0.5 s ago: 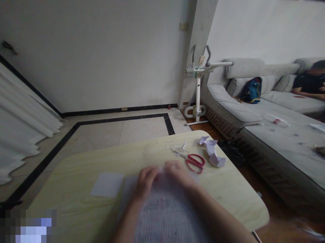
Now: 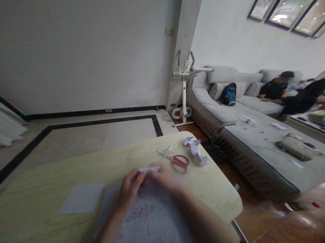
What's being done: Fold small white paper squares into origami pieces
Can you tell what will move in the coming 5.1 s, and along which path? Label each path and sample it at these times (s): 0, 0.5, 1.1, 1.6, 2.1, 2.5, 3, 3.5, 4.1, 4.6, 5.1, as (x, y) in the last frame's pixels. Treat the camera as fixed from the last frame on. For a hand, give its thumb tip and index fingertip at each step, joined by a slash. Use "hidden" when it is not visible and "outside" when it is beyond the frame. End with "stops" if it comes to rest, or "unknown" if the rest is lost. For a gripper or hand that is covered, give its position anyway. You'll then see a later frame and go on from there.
small folded white paper piece: (149, 169) (146, 166) (140, 165) (143, 166) (145, 169) (146, 168) (148, 168) (149, 167) (150, 169) (151, 171) (151, 173)
left hand: (145, 173)/(145, 179) (142, 169)/(142, 174) (141, 167)/(142, 169) (143, 169)/(146, 163) (146, 171)/(149, 165) (147, 172)/(150, 166) (147, 173)/(147, 167) (146, 171)/(148, 167) (146, 173)/(149, 171) (146, 174)/(149, 172) (144, 176)/(149, 175)
right hand: (147, 173)/(150, 177) (147, 168)/(147, 174) (145, 172)/(143, 169) (142, 175)/(145, 172) (145, 176)/(146, 174) (149, 173)/(148, 172) (152, 173)/(151, 175) (152, 171)/(152, 174) (155, 172)/(153, 174) (155, 174)/(155, 177) (154, 176)/(153, 177)

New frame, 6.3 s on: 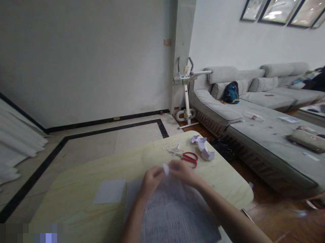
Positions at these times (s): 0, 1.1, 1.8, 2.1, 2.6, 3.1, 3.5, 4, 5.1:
small folded white paper piece: (166, 169) (181, 157) (208, 147) (208, 148) (208, 150) hidden hidden hidden hidden
left hand: (166, 172)/(168, 169) (160, 166)/(162, 167) (160, 166)/(161, 167) (160, 167)/(161, 167) (161, 167)/(162, 167) stops
right hand: (169, 171)/(169, 172) (180, 161)/(181, 160) (210, 149)/(208, 148) (210, 150)/(209, 149) (211, 151)/(209, 151) (209, 161)/(209, 152) (209, 160)/(209, 153) (205, 162)/(208, 154) (204, 166)/(205, 159)

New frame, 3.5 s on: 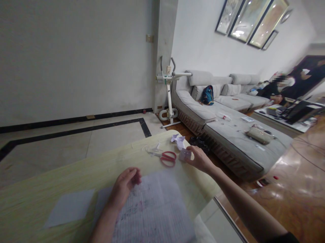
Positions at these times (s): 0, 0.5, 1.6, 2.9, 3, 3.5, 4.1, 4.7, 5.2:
white origami cup shape: (185, 156) (184, 157) (181, 159) (179, 158) (179, 159) (175, 162) (147, 172) stops
red-handled scissors: (164, 157) (164, 157) (164, 157) (161, 157) (161, 157) (158, 156) (155, 156) stops
left hand: (137, 171)/(139, 171) (137, 171)/(139, 171) (138, 171)/(139, 172) (139, 172)/(141, 172) (139, 172)/(141, 172) (142, 172)/(143, 175) (144, 172)/(147, 166) (141, 172)/(144, 167) (141, 173)/(145, 167)
right hand: (186, 158)/(186, 151) (182, 160)/(185, 152) (181, 164)/(182, 158) (183, 161)/(179, 160) (182, 162)/(179, 162) (179, 165)/(175, 162) (156, 179)/(152, 175) (159, 176)/(153, 171) (158, 182)/(149, 171)

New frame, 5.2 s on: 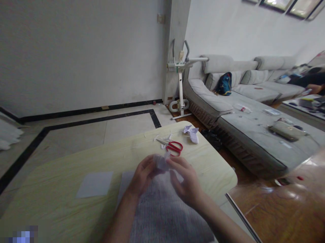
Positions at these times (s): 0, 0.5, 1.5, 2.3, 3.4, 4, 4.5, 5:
white origami cup shape: (161, 163) (159, 161) (158, 159) (159, 160) (158, 159) (164, 159) (199, 142) (198, 143)
left hand: (156, 161)/(159, 156) (154, 160)/(156, 156) (153, 159)/(155, 155) (154, 159)/(156, 156) (156, 159)/(156, 157) (160, 161)/(161, 162) (154, 159)/(158, 164) (153, 158)/(158, 160)
right hand: (173, 172)/(165, 160) (171, 172)/(165, 158) (168, 173)/(163, 156) (166, 174)/(159, 159) (165, 169)/(159, 160) (168, 165)/(166, 157) (199, 147)/(200, 141) (197, 149)/(199, 140)

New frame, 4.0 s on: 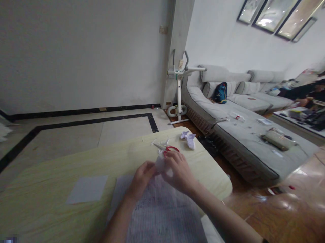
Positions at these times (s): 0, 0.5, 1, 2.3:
white origami cup shape: (161, 164) (196, 148) (195, 149) (194, 150)
left hand: (157, 166)/(158, 167) (151, 164)/(154, 169) (150, 163)/(155, 165) (147, 157)/(149, 159)
right hand: (165, 171)/(163, 162) (195, 153)/(197, 147) (194, 155)/(195, 146) (102, 191)/(104, 177)

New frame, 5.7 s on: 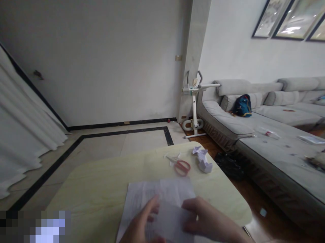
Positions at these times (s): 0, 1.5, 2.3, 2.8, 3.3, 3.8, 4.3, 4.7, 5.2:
white paper square: (170, 221) (158, 168) (156, 168) (159, 172) (159, 173) stops
right hand: (194, 229)/(188, 218) (165, 166)/(164, 164) (159, 175)/(158, 161) (163, 168)/(164, 170) stops

